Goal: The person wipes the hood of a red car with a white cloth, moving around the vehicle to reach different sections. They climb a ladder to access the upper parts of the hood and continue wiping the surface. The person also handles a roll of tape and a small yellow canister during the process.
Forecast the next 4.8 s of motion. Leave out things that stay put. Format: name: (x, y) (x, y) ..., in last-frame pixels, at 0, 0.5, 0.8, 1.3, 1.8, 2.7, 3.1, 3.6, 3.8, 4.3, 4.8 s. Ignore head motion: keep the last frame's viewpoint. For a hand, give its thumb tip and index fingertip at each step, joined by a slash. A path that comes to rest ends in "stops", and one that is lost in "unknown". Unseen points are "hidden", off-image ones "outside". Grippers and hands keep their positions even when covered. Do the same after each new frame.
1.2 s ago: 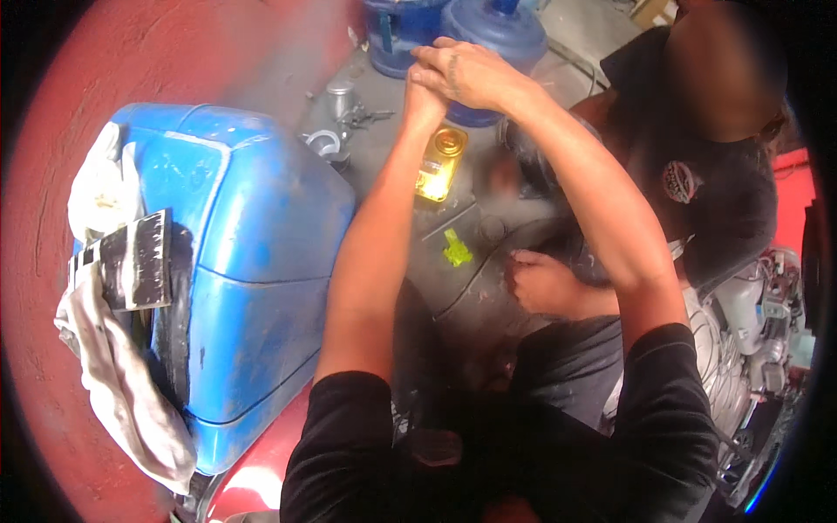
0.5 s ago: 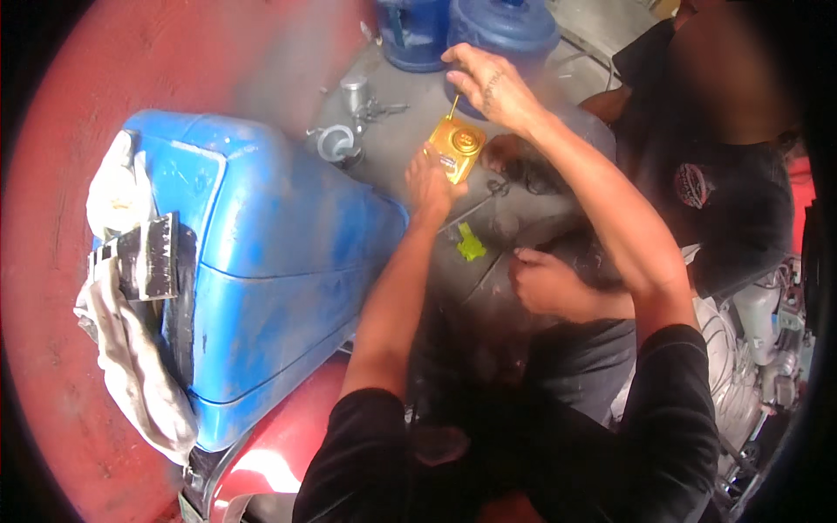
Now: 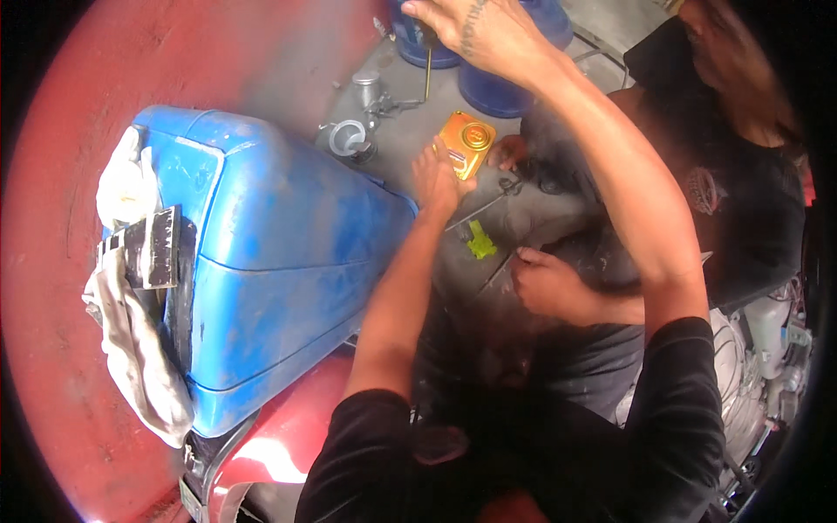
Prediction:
white cloth rag: (136, 353) (136, 353) (136, 353) (136, 353) (136, 353) (118, 356) hidden hidden hidden hidden hidden
thin metal rod: (428, 72) (479, 72) (448, 98) hidden hidden hidden hidden hidden hidden hidden hidden
left hand: (471, 183)/(435, 137) (471, 180)/(431, 139) (449, 227)/(417, 202) (360, 424)/(356, 411) (325, 488)/(322, 486) (90, 364)/(88, 337) unknown
right hand: (467, 23)/(461, 7) (492, 55)/(483, 40) (497, 151)/(479, 132) (558, 493)/(544, 482) (649, 505)/(645, 493) outside unknown

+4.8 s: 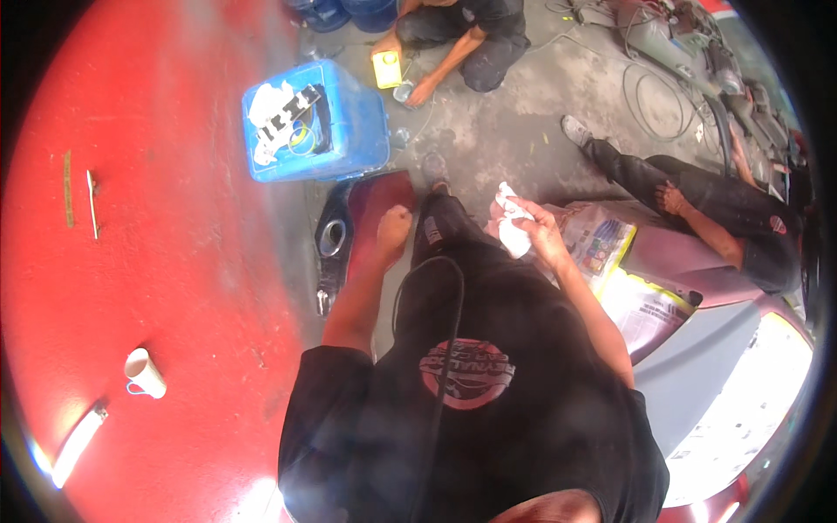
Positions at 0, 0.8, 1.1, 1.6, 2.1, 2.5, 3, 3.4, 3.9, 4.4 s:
white cloth rag: (513, 222) (526, 243) (526, 244) (524, 242) (522, 246) (519, 228) (491, 203) (406, 183) (278, 127) (289, 138)
left hand: (408, 214)/(407, 215) (416, 232)/(413, 231) (419, 233)/(416, 234) (418, 228)/(416, 228) (423, 226)/(420, 224) (503, 224)/(493, 186) (492, 189)/(493, 178) (397, 167)/(397, 165) (271, 133)/(251, 139) (402, 205)/(397, 206)
right hand: (518, 223)/(509, 200) (533, 246)/(523, 226) (533, 250)/(522, 231) (533, 249)/(521, 229) (530, 251)/(518, 236) (528, 217)/(514, 206) (502, 219)/(495, 192) (503, 227)/(490, 208) (530, 214)/(520, 202) (526, 257)/(519, 259)

